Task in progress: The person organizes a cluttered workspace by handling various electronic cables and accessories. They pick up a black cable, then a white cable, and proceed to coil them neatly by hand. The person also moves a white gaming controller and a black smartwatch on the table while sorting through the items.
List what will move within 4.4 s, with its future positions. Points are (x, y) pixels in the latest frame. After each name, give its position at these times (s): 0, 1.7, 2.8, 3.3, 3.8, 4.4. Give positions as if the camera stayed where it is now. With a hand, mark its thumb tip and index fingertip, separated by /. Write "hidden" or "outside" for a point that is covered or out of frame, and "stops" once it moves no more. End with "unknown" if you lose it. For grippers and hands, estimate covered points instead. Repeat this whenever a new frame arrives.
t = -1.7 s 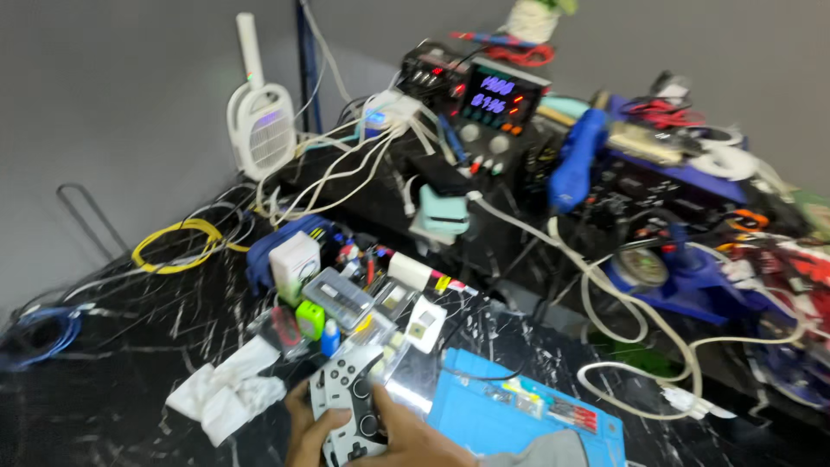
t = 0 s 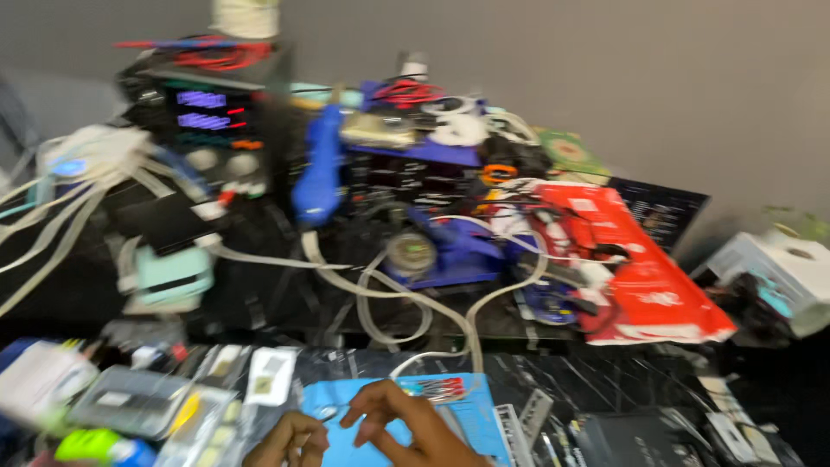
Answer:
black rectangular device with black cable: hidden outside (734, 8) (670, 113) (611, 175) (499, 294)
left hand: (334, 424)/(341, 428) (608, 154)/(606, 177) (647, 165)/(623, 151) (609, 175)/(609, 194) (602, 176)/(562, 157) (498, 291)/(487, 256)
right hand: (359, 418)/(351, 410) (777, 6)/(794, 42) (781, 1)/(756, 22) (699, 82)/(687, 115) (647, 184)/(606, 180) (549, 340)/(522, 283)

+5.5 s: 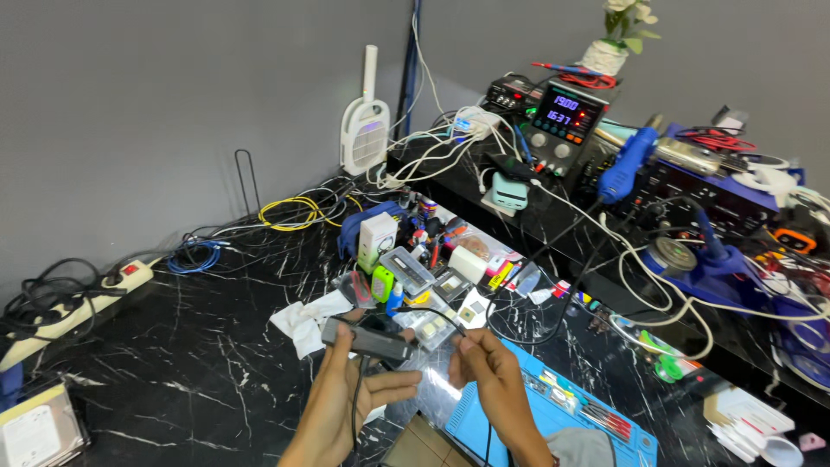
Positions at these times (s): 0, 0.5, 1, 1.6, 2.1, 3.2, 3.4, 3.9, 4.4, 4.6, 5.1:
black rectangular device with black cable: (366, 341) (349, 340) (373, 431) (390, 388) (370, 385) (373, 395) (381, 399) (348, 387) (352, 394) (343, 394) (398, 421)
left hand: (345, 325)/(375, 315) (356, 341)/(412, 342) (396, 402)/(442, 418) (385, 363)/(461, 371) (391, 355)/(445, 340) (406, 383)/(454, 416) (411, 384)/(447, 413) (348, 376)/(423, 436) (358, 389)/(413, 399) (371, 389)/(411, 403) (376, 386)/(378, 466)
right hand: (464, 345)/(451, 342) (390, 424)/(374, 402) (429, 374)/(446, 395) (452, 405)/(450, 419) (427, 411)/(430, 421) (442, 372)/(450, 411) (436, 391)/(453, 433) (413, 455)/outside (392, 409)/(386, 460) (370, 451)/outside (401, 412)/(382, 385)

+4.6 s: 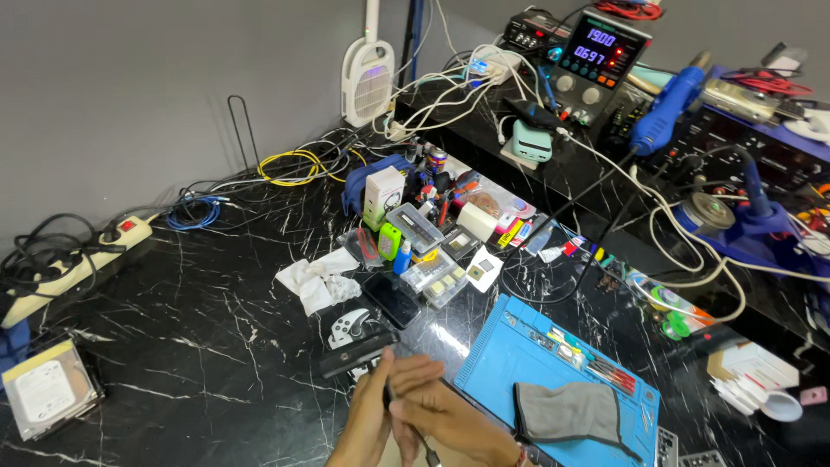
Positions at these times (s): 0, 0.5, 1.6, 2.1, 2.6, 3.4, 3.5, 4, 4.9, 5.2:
black rectangular device with black cable: (359, 354) (416, 380) (340, 372) (320, 381) (319, 366) (317, 368) stops
left hand: (387, 349)/(428, 362) (392, 346)/(396, 423) (301, 388)/(306, 388) (263, 393)/(261, 395) (278, 387)/(279, 386) (287, 389)/(276, 383) (284, 390)/(280, 384) (307, 418)/(306, 408) (297, 431)/(302, 395) (300, 426)/(305, 392)
right hand: (389, 410)/(398, 448) (420, 372)/(398, 345) (323, 385)/(325, 392) (309, 400)/(312, 406) (303, 375)/(309, 378) (304, 386)/(330, 378) (306, 387)/(324, 379) (314, 388)/(323, 378) (326, 391)/(329, 363) (320, 374)/(327, 379)

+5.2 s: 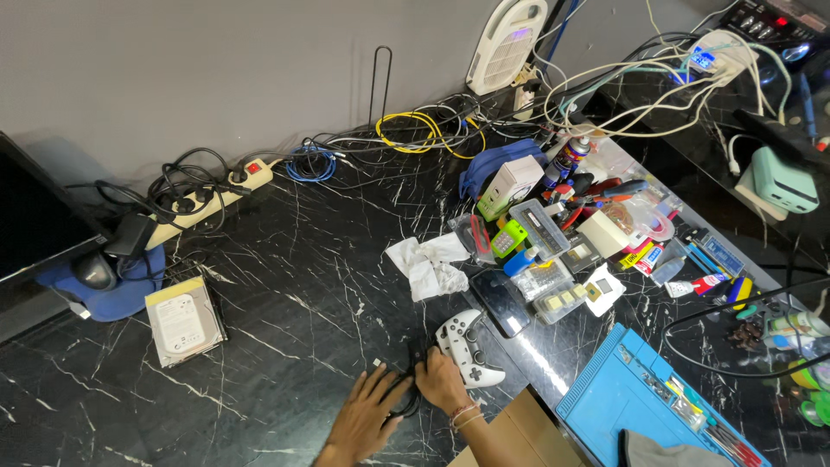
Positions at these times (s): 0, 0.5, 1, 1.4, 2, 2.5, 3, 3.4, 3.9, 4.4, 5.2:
black rectangular device with black cable: (418, 359) (417, 364) (403, 396) (414, 392) (410, 390) (432, 403) (432, 403) hidden hidden hidden hidden
left hand: (401, 414)/(410, 380) (413, 404)/(404, 377) (402, 411)/(387, 377) (408, 416)/(389, 375) (400, 401)/(394, 400) (440, 410)/(429, 428) outside outside outside outside outside
right hand: (421, 362)/(427, 369) (417, 361)/(426, 339) (395, 396)/(427, 386) (402, 395)/(435, 377) (420, 389)/(429, 397) (456, 402)/(459, 422) outside outside outside outside outside

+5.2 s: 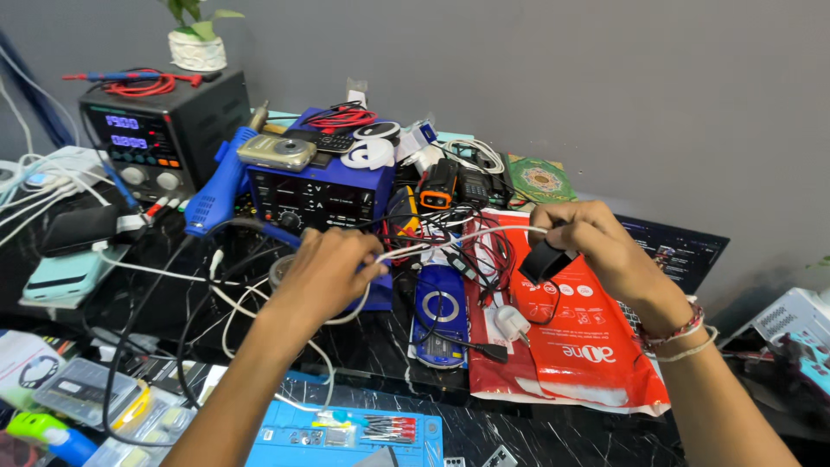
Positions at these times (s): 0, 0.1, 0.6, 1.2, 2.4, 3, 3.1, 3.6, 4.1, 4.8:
black smartwatch: (546, 261) (546, 272) (494, 282) (405, 240) (532, 269) (659, 167) (582, 194) (439, 188) (425, 187) (265, 215)
white charging cable: (447, 241) (442, 236) (380, 232) (372, 262) (414, 224) (527, 95) (500, 167) (323, 186) (325, 97) (151, 193)
left hand: (380, 264)/(379, 255) (374, 254)/(378, 250) (353, 239)/(370, 226) (294, 215)/(313, 204) (368, 230)/(366, 238) (397, 189)/(397, 201) (409, 166)/(402, 182) (441, 113)/(449, 124) (309, 180)/(326, 173) (104, 274)/(111, 257)
right hand: (550, 234)/(549, 253) (541, 249)/(543, 270) (482, 265)/(502, 289) (399, 251)/(399, 245) (505, 244)/(488, 260) (642, 157)/(636, 161) (568, 190)/(558, 194) (409, 166)/(414, 144) (396, 174)/(392, 184) (229, 215)/(235, 219)

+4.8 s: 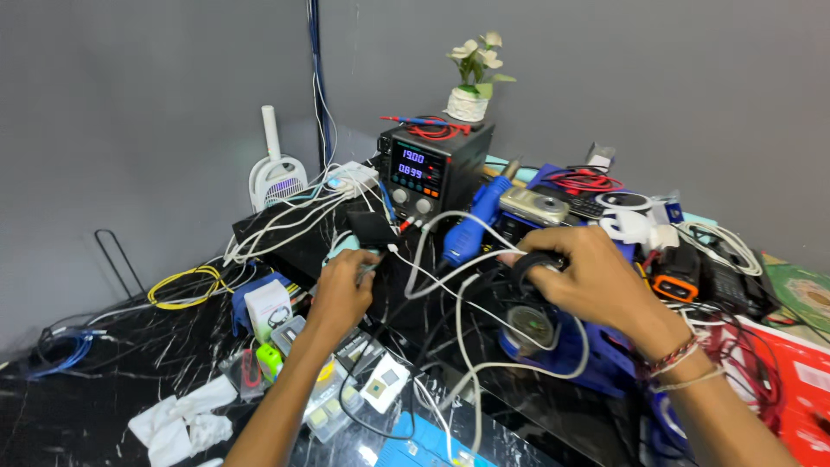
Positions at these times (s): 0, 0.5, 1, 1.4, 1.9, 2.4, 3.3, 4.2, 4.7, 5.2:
black smartwatch: (536, 271) (409, 257) (404, 266) (399, 266) (398, 268) (417, 235) (813, 317) (609, 339) (668, 299) outside
white charging cable: (434, 223) (354, 307) (364, 320) (365, 324) (367, 327) (373, 298) (641, 312) (582, 274) (588, 312) (656, 287)
left hand: (371, 273)/(377, 261) (387, 262)/(393, 248) (388, 262)/(389, 250) (383, 262)/(386, 253) (385, 262)/(384, 255) (349, 267)/(352, 256) (545, 351)/(530, 319) (725, 252)/(711, 271) (612, 246)/(633, 203) (598, 319)/(570, 292)
right hand: (517, 266)/(514, 268) (404, 254)/(409, 253) (398, 259)/(415, 261) (394, 261)/(407, 264) (395, 267)/(408, 271) (410, 236)/(416, 238) (737, 273)/(800, 332) (578, 336)/(569, 302) (647, 304)/(654, 310) (781, 231)/(800, 261)

